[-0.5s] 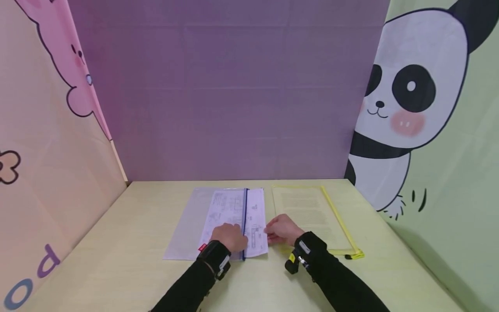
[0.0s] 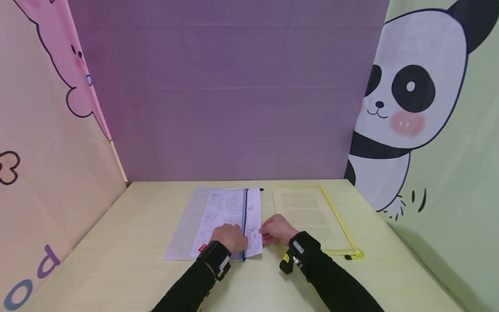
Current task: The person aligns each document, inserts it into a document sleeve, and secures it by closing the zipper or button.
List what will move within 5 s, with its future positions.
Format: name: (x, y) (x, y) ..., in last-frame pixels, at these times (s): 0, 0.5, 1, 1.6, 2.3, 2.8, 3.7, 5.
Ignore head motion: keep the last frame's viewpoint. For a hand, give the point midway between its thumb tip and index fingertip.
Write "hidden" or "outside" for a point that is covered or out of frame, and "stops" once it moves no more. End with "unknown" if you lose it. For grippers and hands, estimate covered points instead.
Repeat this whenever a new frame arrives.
white sheet with printed diagrams: (230, 222) (225, 221) (225, 221) (220, 221) (214, 222) (213, 222) (213, 220) (218, 218)
left hand: (241, 241) (241, 241) (241, 241) (242, 237) (243, 236) (242, 232) (237, 240) (218, 244)
right hand: (260, 231) (254, 231) (255, 231) (250, 231) (246, 231) (245, 233) (266, 224) (286, 217)

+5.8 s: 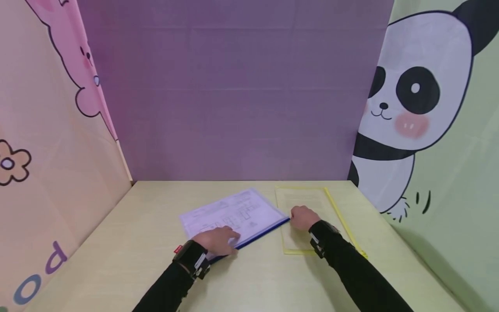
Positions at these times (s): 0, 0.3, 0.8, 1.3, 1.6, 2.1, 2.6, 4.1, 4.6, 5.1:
right hand: (295, 221) (301, 221) (301, 221) (299, 222) (299, 222) (297, 223) (291, 226) (282, 231) (280, 231) (277, 233)

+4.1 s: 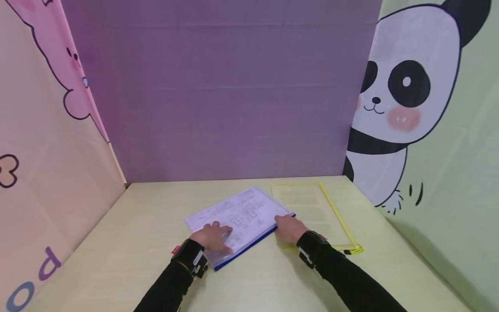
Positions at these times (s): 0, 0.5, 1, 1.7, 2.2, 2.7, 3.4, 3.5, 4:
left hand: (234, 241) (233, 241) (233, 240) (233, 241) (233, 240) (233, 241) (236, 241) (237, 241) (245, 249)
right hand: (279, 228) (278, 229) (274, 231) (267, 234) (265, 236) (260, 242) (262, 237) (263, 236) (269, 226)

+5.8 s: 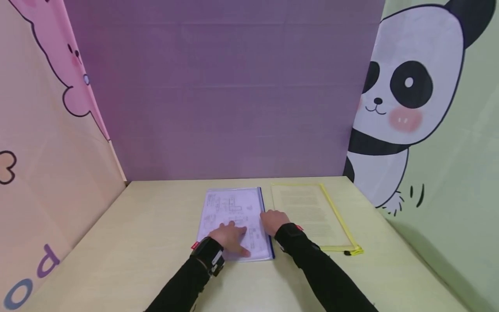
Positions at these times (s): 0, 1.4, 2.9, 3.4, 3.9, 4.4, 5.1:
right hand: (267, 222) (267, 225) (268, 231) (268, 234) (269, 235) stops

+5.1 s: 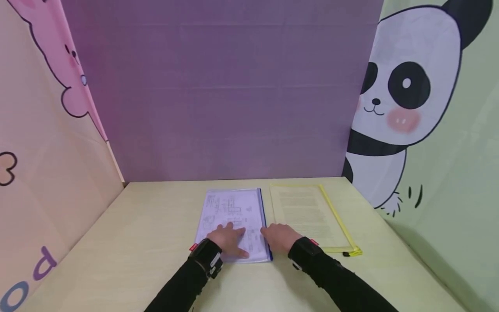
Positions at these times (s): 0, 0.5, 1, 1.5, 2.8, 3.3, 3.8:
right hand: (268, 240) (268, 241) (268, 245) (268, 247) (273, 253) (273, 255) unknown

